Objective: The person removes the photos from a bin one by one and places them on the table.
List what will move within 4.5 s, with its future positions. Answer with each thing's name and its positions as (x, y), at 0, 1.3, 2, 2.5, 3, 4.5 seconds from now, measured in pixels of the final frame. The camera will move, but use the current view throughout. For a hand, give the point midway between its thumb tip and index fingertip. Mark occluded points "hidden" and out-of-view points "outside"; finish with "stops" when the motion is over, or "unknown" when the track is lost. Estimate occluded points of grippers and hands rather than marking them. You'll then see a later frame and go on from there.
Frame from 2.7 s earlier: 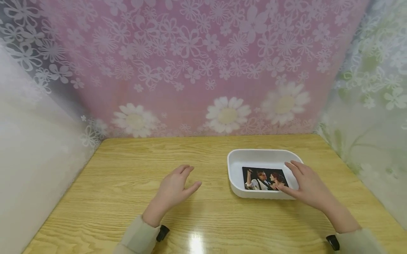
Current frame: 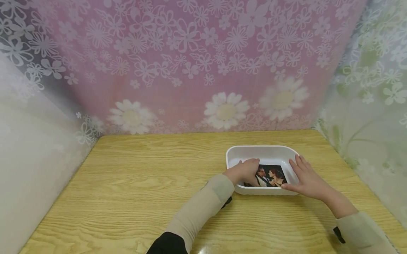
photo of a dancing couple: (264, 176) (264, 174) (263, 169) (256, 145) (220, 141) (205, 157)
left hand: (265, 172) (264, 166) (262, 156) (243, 139) (209, 142) (198, 165)

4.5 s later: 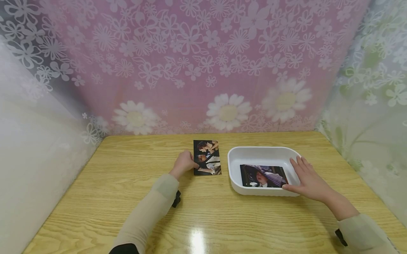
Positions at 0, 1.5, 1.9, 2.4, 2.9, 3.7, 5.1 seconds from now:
left hand: (200, 165) (205, 166) (213, 160) (242, 151) (262, 163) (263, 168) (263, 173)

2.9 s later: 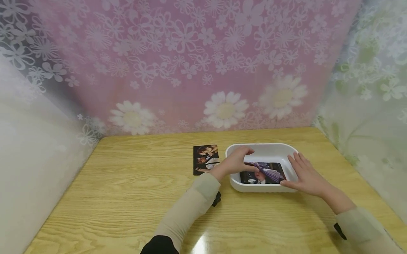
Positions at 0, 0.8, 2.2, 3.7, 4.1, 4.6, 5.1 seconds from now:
photo of a woman in a purple hat: (262, 174) (262, 174) (263, 172) (261, 162) (259, 146) (233, 136) (192, 144)
left hand: (259, 160) (260, 165) (261, 170) (260, 154) (251, 141) (222, 136) (187, 148)

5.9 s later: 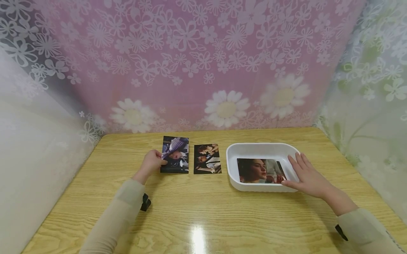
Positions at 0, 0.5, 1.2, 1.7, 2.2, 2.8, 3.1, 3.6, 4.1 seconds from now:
left hand: (169, 160) (170, 164) (170, 167) (170, 167) (179, 160) (224, 151) (242, 153) (262, 155) (266, 163)

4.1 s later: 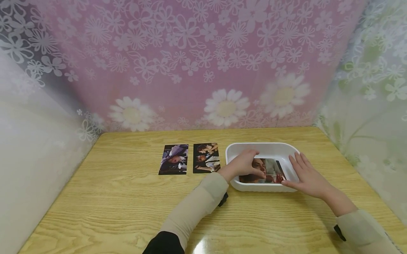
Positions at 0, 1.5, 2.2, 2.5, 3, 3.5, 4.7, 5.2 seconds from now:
close-up photo of a woman's face: (260, 171) (260, 172) (261, 171) (261, 169) (259, 155) (244, 141) (149, 151) (140, 156)
left hand: (266, 163) (257, 172) (259, 161) (259, 158) (252, 144) (229, 135) (141, 154) (134, 161)

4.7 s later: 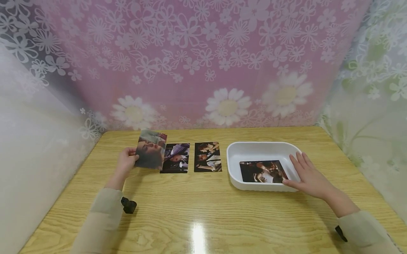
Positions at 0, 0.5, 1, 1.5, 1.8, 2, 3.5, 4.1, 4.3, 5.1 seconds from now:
close-up photo of a woman's face: (151, 150) (142, 155) (144, 157) stops
left hand: (143, 152) (135, 159) (140, 162) (142, 165) (142, 162) (145, 158) (253, 153) (264, 161) (264, 165) (259, 173)

